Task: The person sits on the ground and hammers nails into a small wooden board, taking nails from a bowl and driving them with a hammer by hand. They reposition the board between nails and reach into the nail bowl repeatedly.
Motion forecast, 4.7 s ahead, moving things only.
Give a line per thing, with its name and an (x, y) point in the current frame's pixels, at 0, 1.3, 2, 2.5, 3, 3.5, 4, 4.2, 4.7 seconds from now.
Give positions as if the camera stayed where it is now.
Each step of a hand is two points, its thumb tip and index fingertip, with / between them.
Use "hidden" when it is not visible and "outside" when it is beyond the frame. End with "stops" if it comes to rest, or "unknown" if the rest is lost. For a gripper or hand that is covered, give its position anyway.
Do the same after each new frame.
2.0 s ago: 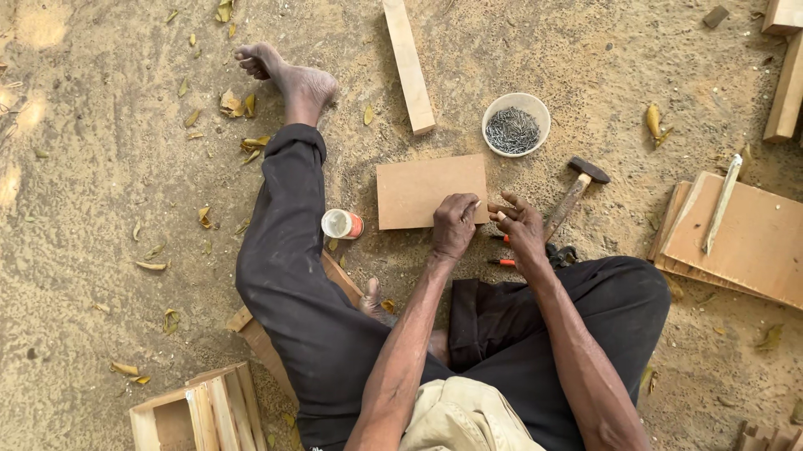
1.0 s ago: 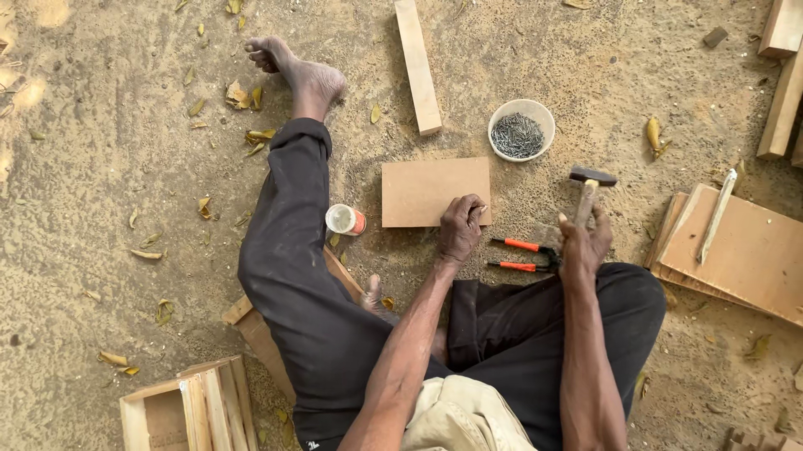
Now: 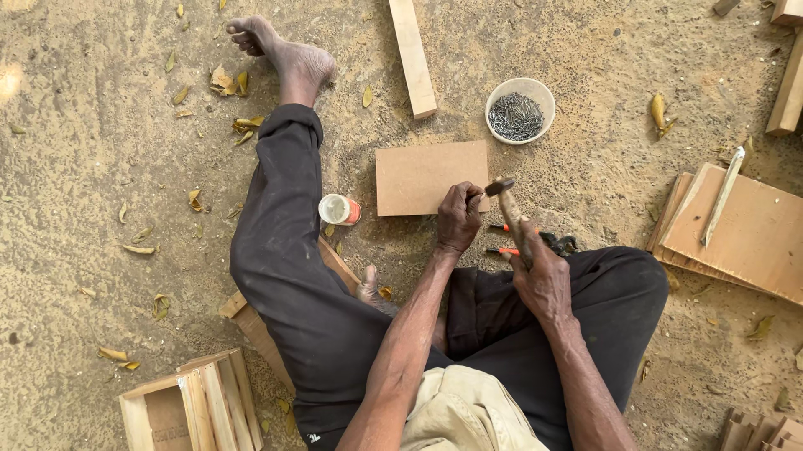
left hand: (480, 192)/(474, 188) (479, 210)/(470, 188) (474, 209)/(471, 187) (482, 210)/(471, 188) (480, 212)/(471, 189) (469, 205)/(471, 186) (476, 210)/(470, 188) (476, 209)/(470, 188) (470, 205)/(470, 186)

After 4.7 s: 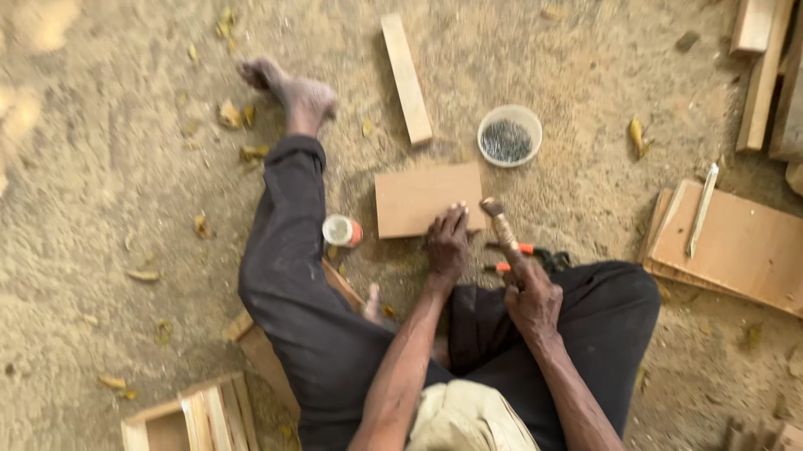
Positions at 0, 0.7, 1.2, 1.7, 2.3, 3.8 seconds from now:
wooden-handled hammer: (503, 229) (540, 235) (531, 248) (531, 248) (521, 260) (524, 255)
left hand: (466, 226)/(466, 207) (457, 210)/(456, 203) (415, 192)/(403, 178) (412, 222)/(400, 230) (500, 149)/(504, 152) (432, 211)/(430, 203)
right hand: (515, 275)/(507, 244) (527, 263)/(555, 237) (463, 253)/(473, 236) (470, 216)/(487, 182) (522, 249)/(528, 229) (523, 243)/(527, 224)

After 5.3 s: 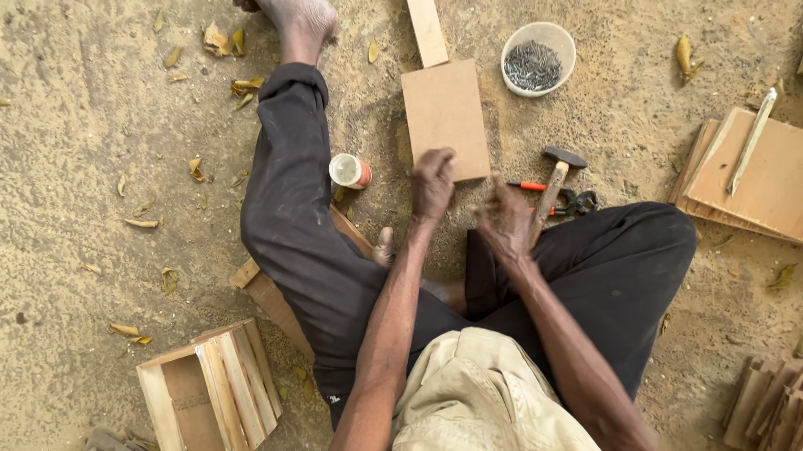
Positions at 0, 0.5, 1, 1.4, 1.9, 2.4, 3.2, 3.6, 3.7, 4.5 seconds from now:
wooden-handled hammer: (550, 192) (550, 192) (550, 192) (550, 192) (550, 192) (547, 199) (558, 168) (555, 160) (541, 158) (548, 159)
small wooden box with a flat board top: (445, 121) (448, 127) (462, 153) (453, 157) stops
left hand: (450, 152)/(455, 150) (418, 82)/(420, 62) (404, 161)/(390, 137) (449, 157)/(453, 153) (495, 148)/(499, 142) (507, 145)/(507, 131) (508, 147)/(507, 130) (507, 147)/(504, 131) (508, 147)/(504, 132) (513, 171)/(512, 144)
right hand: (481, 204)/(496, 176) (480, 196)/(485, 183) (521, 168)/(523, 149) (511, 180)/(534, 148) (527, 174)/(546, 148) (538, 204)/(570, 180) (547, 204)/(568, 166) (551, 196)/(557, 171) (550, 202)/(552, 174) (551, 202)/(556, 166)

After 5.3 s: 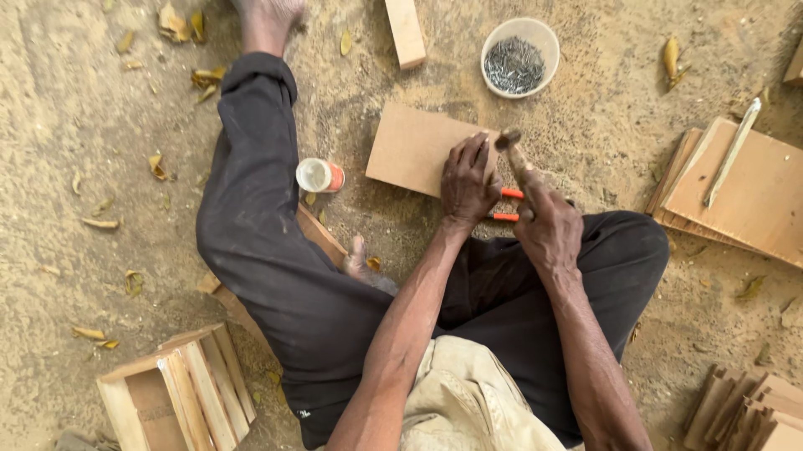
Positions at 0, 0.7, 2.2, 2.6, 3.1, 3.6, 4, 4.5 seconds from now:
wooden-handled hammer: (519, 164) (533, 159) (530, 162) (519, 169) (525, 167) (541, 158) (566, 162) (563, 168)
left hand: (489, 173)/(484, 136) (490, 172)/(483, 139) (489, 171)/(477, 127) (485, 173)/(473, 126) (488, 169)/(472, 122) (494, 175)/(472, 125) (439, 181)/(392, 168) (428, 158)/(388, 141)
right hand: (532, 203)/(534, 168) (527, 200)/(537, 166) (530, 205)/(530, 167) (529, 202)/(523, 183) (526, 200)/(526, 167) (538, 190)/(546, 158) (533, 176)/(552, 148) (488, 159)/(497, 141)

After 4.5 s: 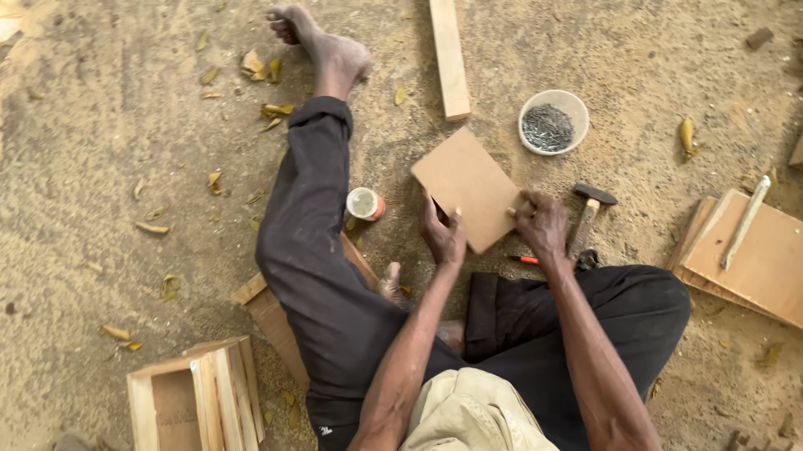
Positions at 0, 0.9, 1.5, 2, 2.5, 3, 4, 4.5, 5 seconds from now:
wooden-handled hammer: (583, 224) (568, 229) (568, 226) (575, 227) (575, 227) (575, 227) (549, 244) (550, 242) (545, 238)
small wooden box with a flat board top: (468, 189) (473, 184) (473, 184) (473, 184) (473, 184) (472, 172) stops
small metal nail: hidden hidden (532, 138) (465, 196) (474, 203) (471, 210) (496, 215) stops
left hand: (459, 203)/(424, 184) (538, 128)/(536, 133) (532, 128)/(540, 129) (460, 186)/(464, 187) (474, 202)/(473, 197) (468, 211)/(470, 203) (497, 212)/(494, 205) stops
right hand: (513, 210)/(523, 194) (547, 241)/(564, 224) (546, 238)/(563, 225) (502, 246)/(502, 226) (503, 240)/(504, 223) (506, 228)/(498, 210) (543, 264)/(554, 238) (533, 275)/(563, 244) (533, 271)/(555, 241)

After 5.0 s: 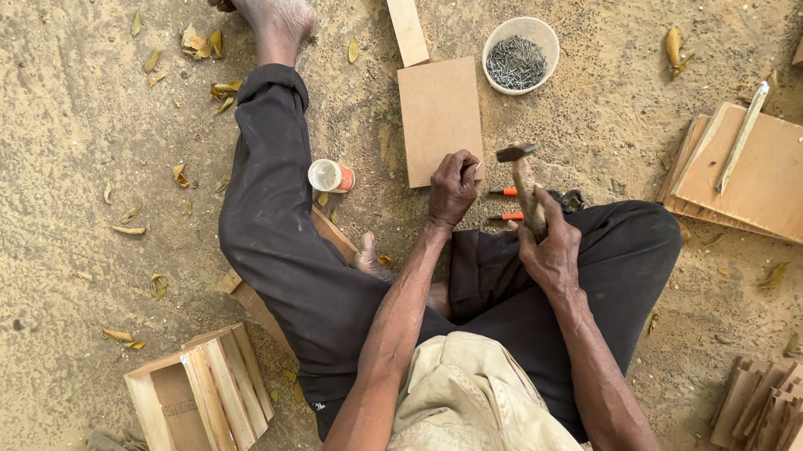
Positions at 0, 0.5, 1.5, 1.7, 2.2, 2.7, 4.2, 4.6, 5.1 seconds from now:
wooden-handled hammer: (526, 184) (504, 186) (505, 182) (505, 179) (512, 179) (505, 179) stops
left hand: (477, 162)/(471, 159) (478, 164)/(473, 160) (485, 178)/(483, 161) (483, 178)/(484, 163) (485, 179)/(485, 163) (485, 179)/(473, 150) (477, 180)/(472, 153) stops
right hand: (519, 221)/(538, 186) (511, 228)/(518, 193) stops

